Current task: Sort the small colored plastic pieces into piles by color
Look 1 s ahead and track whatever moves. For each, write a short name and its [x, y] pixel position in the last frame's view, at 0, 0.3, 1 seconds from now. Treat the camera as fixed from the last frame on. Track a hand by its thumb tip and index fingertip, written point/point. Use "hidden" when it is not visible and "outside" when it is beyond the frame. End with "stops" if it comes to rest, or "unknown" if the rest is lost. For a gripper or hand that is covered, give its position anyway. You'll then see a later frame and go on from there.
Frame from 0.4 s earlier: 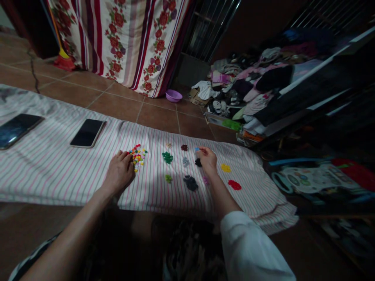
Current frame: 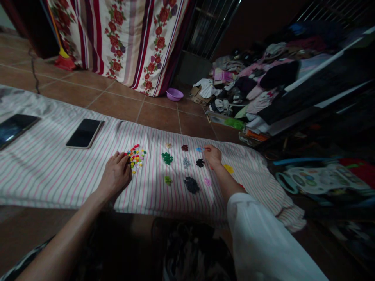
right hand: [207, 151]/[203, 148] [204, 151]/[201, 148] [166, 151]/[163, 148]

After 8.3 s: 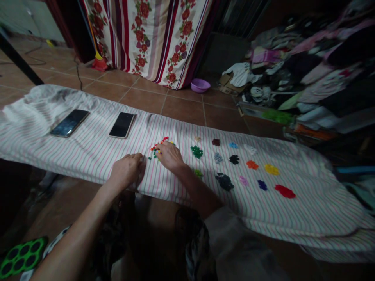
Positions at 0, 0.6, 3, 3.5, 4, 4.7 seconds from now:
left hand: [141, 161]/[141, 159] [146, 159]/[141, 162] stops
right hand: [158, 152]/[156, 151] [158, 152]/[157, 151] [239, 152]/[236, 148] unknown

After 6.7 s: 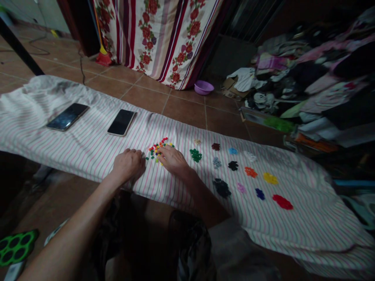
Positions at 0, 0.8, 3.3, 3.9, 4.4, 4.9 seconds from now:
small dark blue plastic pieces: [158, 154] [154, 153] [262, 189] [259, 188] hidden hidden
right hand: [159, 156]/[157, 154] [156, 154]/[155, 154] [270, 196]/[258, 190] [266, 191]/[258, 191] [256, 172]/[251, 176] [191, 157]/[187, 161]

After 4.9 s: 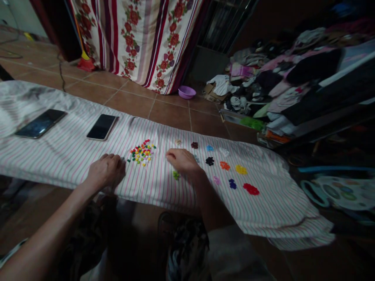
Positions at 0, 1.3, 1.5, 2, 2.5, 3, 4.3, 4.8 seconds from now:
small white plastic pieces: hidden [146, 157] [147, 159] [146, 157] [147, 153] [160, 148] hidden [229, 158]
right hand: [170, 156]/[167, 159] [150, 158]/[145, 159] [152, 161]/[146, 160] [150, 161]/[146, 161] [151, 158]/[148, 159] [166, 151]/[159, 151] unknown

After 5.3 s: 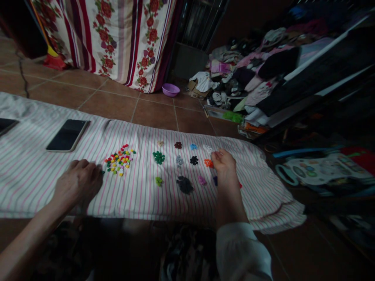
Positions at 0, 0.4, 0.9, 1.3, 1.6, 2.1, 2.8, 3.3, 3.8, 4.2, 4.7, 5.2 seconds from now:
small white plastic piece: hidden hidden hidden hidden hidden hidden [128, 161] [143, 153] [192, 143] [217, 149] hidden hidden
left hand: [100, 169]/[95, 176] [100, 170]/[96, 173] [106, 178]/[100, 171] [107, 189]/[101, 165] [106, 191]/[102, 164] unknown

